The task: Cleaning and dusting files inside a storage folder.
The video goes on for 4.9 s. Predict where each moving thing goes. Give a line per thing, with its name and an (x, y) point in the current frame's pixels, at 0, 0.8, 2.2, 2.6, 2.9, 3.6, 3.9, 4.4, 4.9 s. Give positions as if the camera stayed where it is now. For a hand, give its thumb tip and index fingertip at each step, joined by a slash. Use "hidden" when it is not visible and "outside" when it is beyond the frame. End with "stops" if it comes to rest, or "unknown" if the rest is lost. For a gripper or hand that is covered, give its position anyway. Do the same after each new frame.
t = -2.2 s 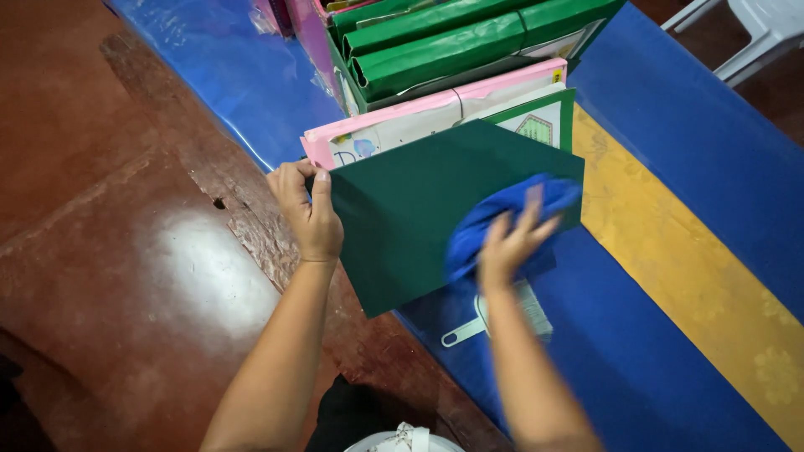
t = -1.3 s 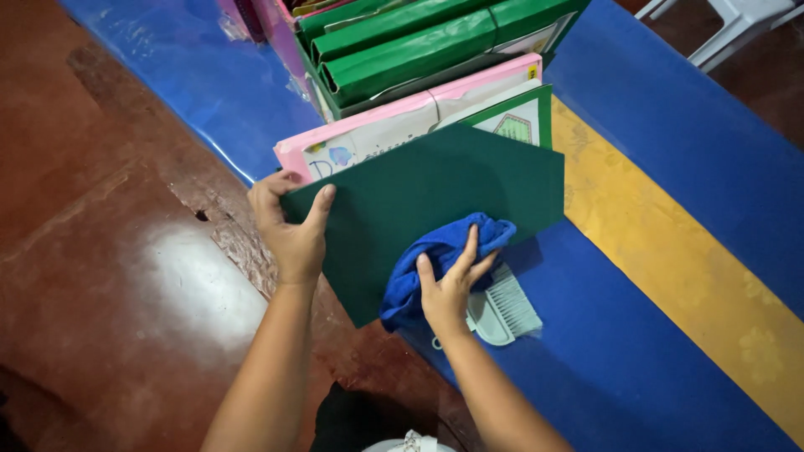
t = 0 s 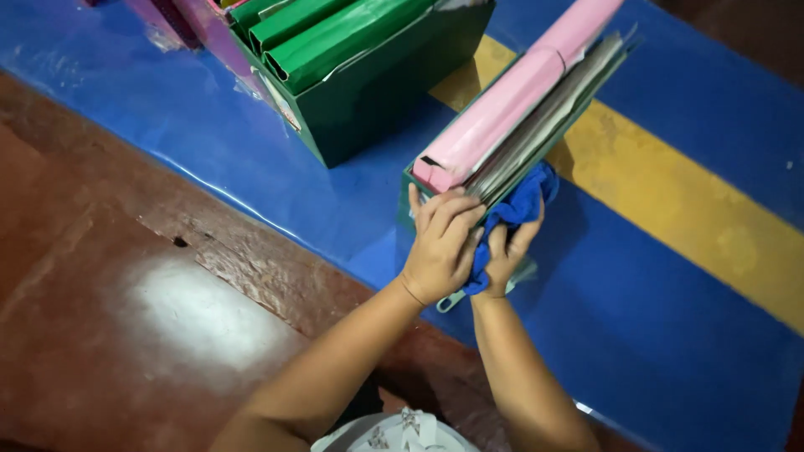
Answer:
dark green file holder with pink folder and papers: (502, 138) (468, 124) (460, 161) (505, 195) (518, 203) (535, 204) (531, 193) (510, 187) (397, 195)
blue cleaning cloth: (515, 216) (432, 203) (441, 262) (514, 293) (537, 304) (543, 255) (546, 242) (550, 242) (466, 210)
small pale green hand brush: (505, 276) (505, 276) hidden hidden (503, 320) (572, 290) stops
left hand: (483, 226)/(485, 206) (340, 203)/(352, 163) (388, 219)/(402, 175) (448, 282)/(470, 243) (484, 281)/(510, 239) (493, 208)/(496, 164) (503, 179)/(490, 147) (484, 221)/(463, 193) (389, 226)/(367, 227)
right hand: (488, 212)/(533, 189) (394, 208)/(383, 199) (397, 231)/(443, 252) (471, 268)/(539, 300) (523, 286)/(586, 299) (504, 263)/(516, 236) (506, 253)/(523, 216) (539, 226)/(545, 228) (454, 189)/(456, 197)

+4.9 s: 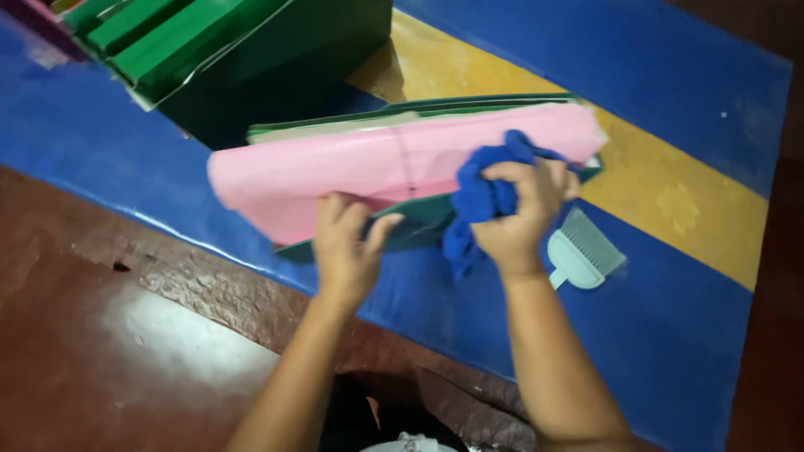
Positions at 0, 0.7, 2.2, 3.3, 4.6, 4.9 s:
dark green file holder with pink folder and papers: (408, 182) (302, 235) (294, 220) (306, 186) (300, 172) (299, 179)
blue cleaning cloth: (492, 195) (357, 273) (376, 237) (324, 185) (347, 236) (431, 201)
left hand: (401, 218)/(376, 221) (237, 230)/(237, 236) (245, 232)/(219, 192) (200, 236)/(205, 225) (188, 225)/(196, 209) (207, 231)/(202, 203)
right hand: (477, 171)/(480, 179) (321, 307)/(320, 278) (350, 265)/(331, 230) (274, 192)/(289, 146) (324, 271)/(306, 230) (411, 186)/(443, 151)

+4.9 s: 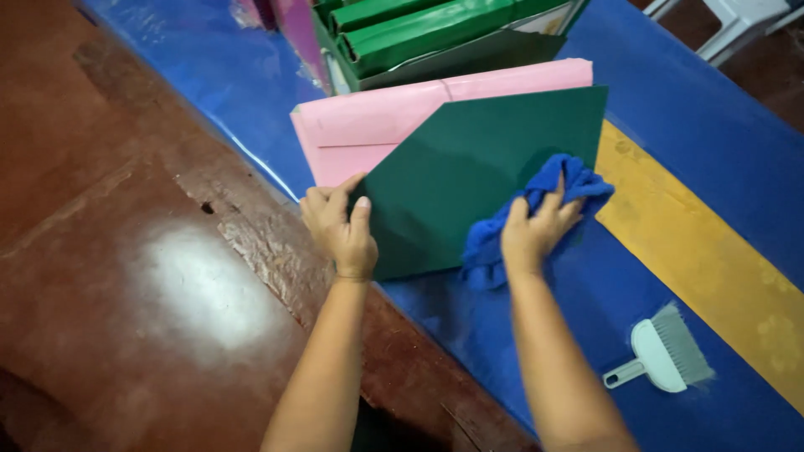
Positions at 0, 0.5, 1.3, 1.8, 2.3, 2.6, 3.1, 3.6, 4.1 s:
dark green file holder with pink folder and papers: (459, 169) (494, 160) (498, 159) (482, 164) (467, 180) (469, 188) (475, 215) (550, 226) (613, 176)
blue cleaning cloth: (534, 216) (418, 224) (398, 209) (541, 219) (524, 238) (563, 205) (556, 194) (627, 262) (630, 258)
left hand: (371, 199)/(367, 175) (309, 194)/(313, 167) (327, 168)/(359, 178) (425, 218)/(421, 174) (453, 213)/(444, 152) (460, 225)/(439, 158) (471, 189)/(429, 191) (541, 229)/(499, 224) (570, 176)/(560, 144)
right hand: (515, 199)/(557, 173) (380, 243)/(388, 201) (367, 219)/(354, 177) (526, 213)/(561, 194) (491, 246)/(520, 218) (534, 185)/(575, 158) (501, 185)/(523, 136) (573, 244)/(601, 215) (597, 254)/(627, 208)

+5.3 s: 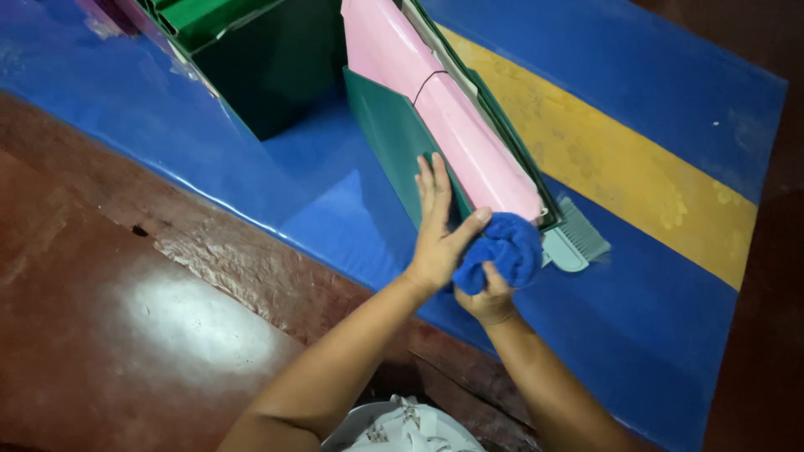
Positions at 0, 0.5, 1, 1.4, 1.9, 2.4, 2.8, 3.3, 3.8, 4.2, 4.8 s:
dark green file holder with pink folder and papers: (440, 132) (425, 111) (430, 117) (433, 117) (391, 106) (364, 81) (363, 81) (368, 97) (357, 92) (364, 85) (367, 92)
blue cleaning cloth: (499, 251) (389, 221) (454, 243) (466, 233) (355, 215) (328, 169) (322, 166) (455, 121) (452, 106) (329, 138) (335, 151)
left hand: (489, 212)/(434, 151) (397, 178)/(386, 121) (375, 199)/(379, 167) (392, 221)/(373, 176) (314, 186)/(309, 167) (268, 174)/(233, 149) (306, 183)/(285, 145) (309, 180)/(306, 167) (299, 179)/(295, 166) (281, 173)/(274, 147) (304, 196)/(289, 179)
right hand: (469, 260)/(478, 241) (368, 232)/(366, 221) (444, 252)/(448, 248) (429, 255)/(435, 243) (336, 241)/(322, 229) (318, 220)/(299, 195) (296, 202)/(292, 184) (431, 137)/(451, 123) (430, 125)/(438, 103) (316, 169)/(293, 147) (316, 186)/(309, 173)

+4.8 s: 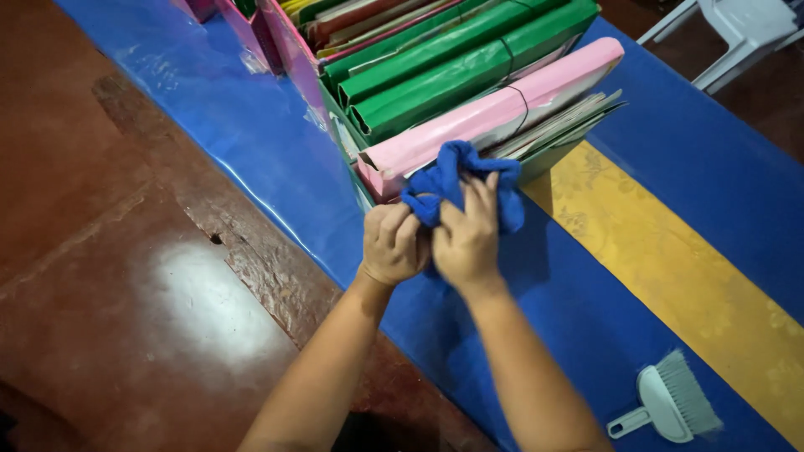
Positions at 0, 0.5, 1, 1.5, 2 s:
dark green file holder with pink folder and papers: (490, 138) (490, 134) (470, 123) (464, 74) (464, 74)
blue cleaning cloth: (462, 188) (498, 155) (422, 217) (448, 212) (517, 233)
left hand: (429, 226)/(421, 208) (424, 221)/(413, 195) (396, 228)/(372, 183) (405, 254)/(394, 206) (453, 255)/(450, 209)
right hand: (437, 217)/(434, 205) (464, 191)/(459, 167) (405, 258)/(402, 237) (443, 222)/(431, 193) (502, 261)/(485, 239)

